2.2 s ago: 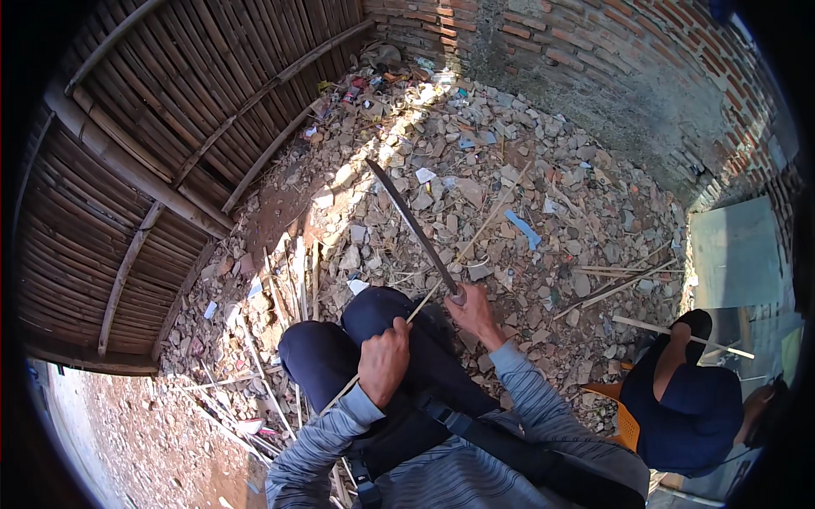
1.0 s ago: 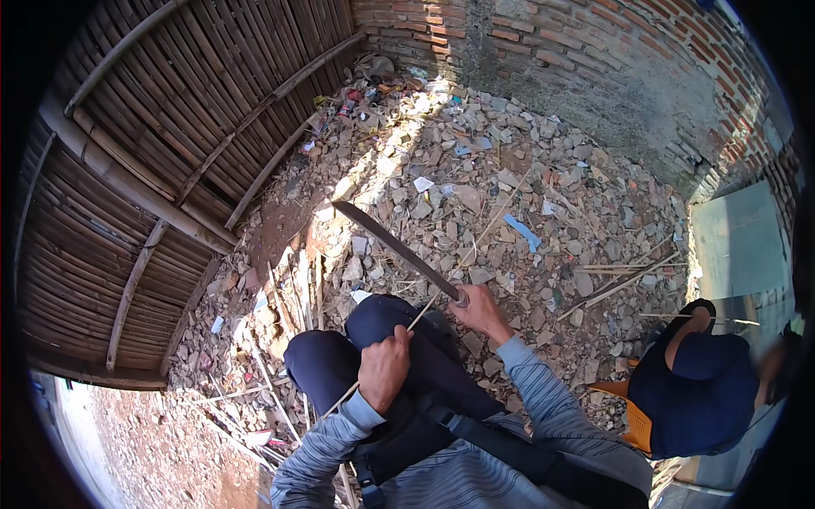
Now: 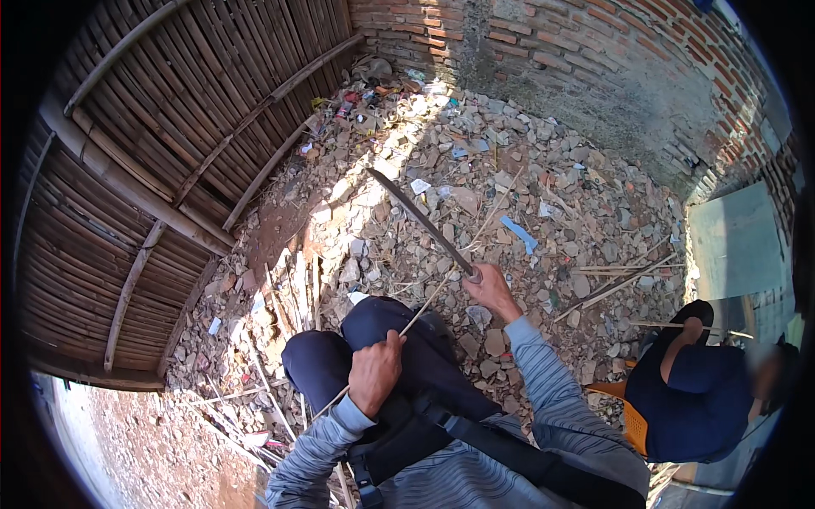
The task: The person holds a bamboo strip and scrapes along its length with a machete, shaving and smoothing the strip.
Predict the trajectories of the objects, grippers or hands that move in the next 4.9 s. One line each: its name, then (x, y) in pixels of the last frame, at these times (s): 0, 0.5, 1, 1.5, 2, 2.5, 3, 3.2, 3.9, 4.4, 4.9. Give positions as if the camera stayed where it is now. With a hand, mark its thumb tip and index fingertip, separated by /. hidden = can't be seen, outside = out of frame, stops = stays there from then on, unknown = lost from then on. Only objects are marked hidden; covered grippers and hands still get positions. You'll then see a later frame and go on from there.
machete: (425, 224) (438, 208) (446, 203) (448, 182) (446, 181) (462, 178) (524, 182) (514, 202) (367, 267) (347, 299) (381, 245)
long thin bamboo strip: (441, 285) (439, 283) (438, 283) (425, 279) (415, 288) (395, 315) (343, 282) (361, 249) (468, 218) (467, 212) (467, 228)
left hand: (405, 340)/(390, 349) (400, 344)/(386, 352) (390, 351)/(377, 359) (358, 368)/(347, 377) (340, 383)/(328, 392) (326, 401)/(313, 408) (286, 404)/(282, 413) (305, 382)/(310, 392) (408, 335)/(403, 343) (403, 335)/(401, 333) (405, 347)/(406, 358)
right hand: (463, 282)/(470, 277) (478, 262)/(485, 257) (486, 255)/(492, 247) (484, 240)/(491, 231) (485, 237)/(492, 233) (494, 236)/(503, 232) (527, 236)/(531, 243) (512, 250)/(517, 264) (426, 320)/(443, 310) (415, 338)/(433, 318) (433, 306)/(447, 301)

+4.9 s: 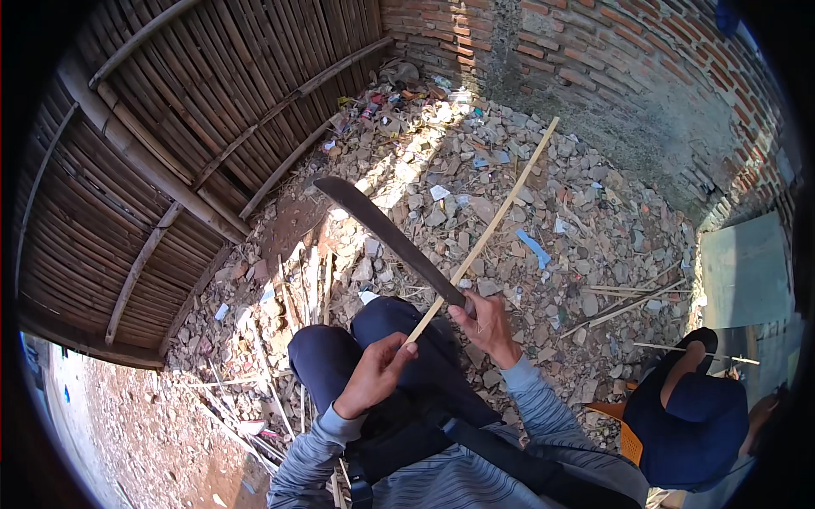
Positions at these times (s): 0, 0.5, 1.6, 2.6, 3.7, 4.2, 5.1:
machete: (400, 244) (394, 257) (490, 227) (490, 310) (494, 337) (493, 339) (518, 288)
long thin bamboo strip: (486, 234) (477, 227) (384, 236) (211, 337) (323, 316) (338, 285) (361, 266)
left hand: (414, 346)/(414, 358) (413, 347)/(408, 345) (358, 347)/(353, 346) (290, 441)/(273, 443) (377, 466)/(350, 451) (374, 471)/(348, 455) (382, 454)/(356, 436)
right hand: (447, 309)/(460, 305) (448, 329)/(454, 313) (500, 325)/(498, 332) (493, 344)/(506, 342) (497, 366)/(505, 357) (504, 357)/(515, 370) (524, 340)/(521, 336)

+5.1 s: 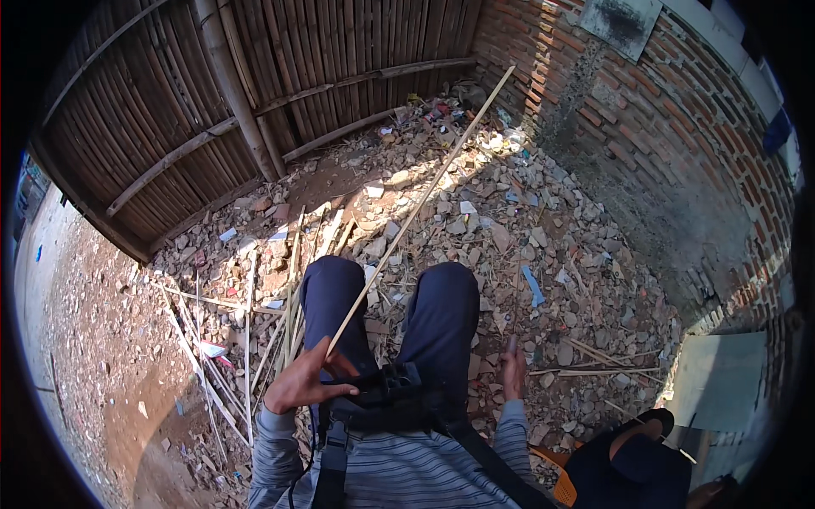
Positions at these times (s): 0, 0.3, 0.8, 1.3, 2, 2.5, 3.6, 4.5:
machete: (516, 305) (600, 259) (520, 143) (413, 157) (388, 186) (434, 145) (392, 185) (446, 151)
long thin bamboo strip: (411, 214) (416, 212) (485, 142) (471, 127) (478, 135) (481, 137) (469, 137) (479, 145)
left hand: (354, 390)/(338, 362) (354, 334)/(338, 332) (431, 219)/(425, 226) (439, 202)/(434, 208) (444, 220)/(431, 221) (445, 218)/(433, 229) (426, 211)/(424, 215) (438, 220)/(430, 222)
right hand: (506, 354)/(503, 350) (585, 313)/(572, 313) (510, 225)/(509, 219) (457, 210)/(462, 195) (442, 222)/(450, 219) (462, 201)/(469, 204) (443, 216)/(452, 213) (456, 201)/(463, 208)

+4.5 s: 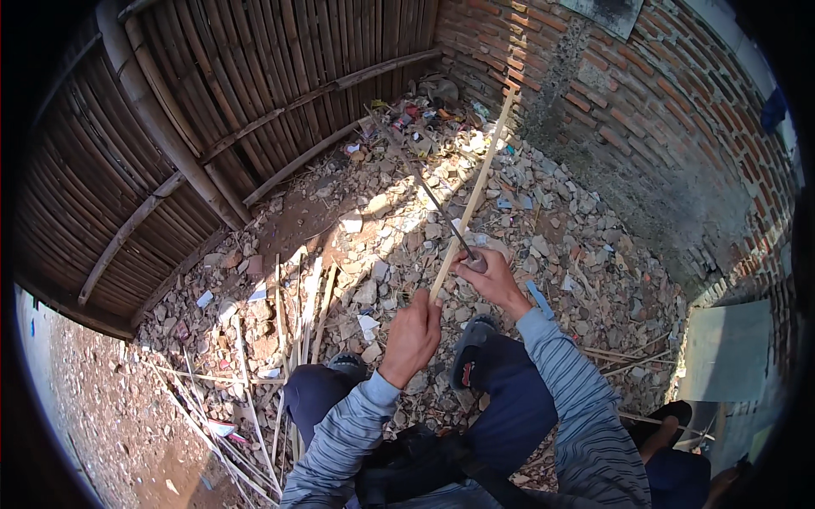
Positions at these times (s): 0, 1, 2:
machete: (430, 197) (374, 246) (376, 242)
right hand: (453, 265)/(463, 269) (446, 291)/(451, 282) (447, 286)/(449, 281)

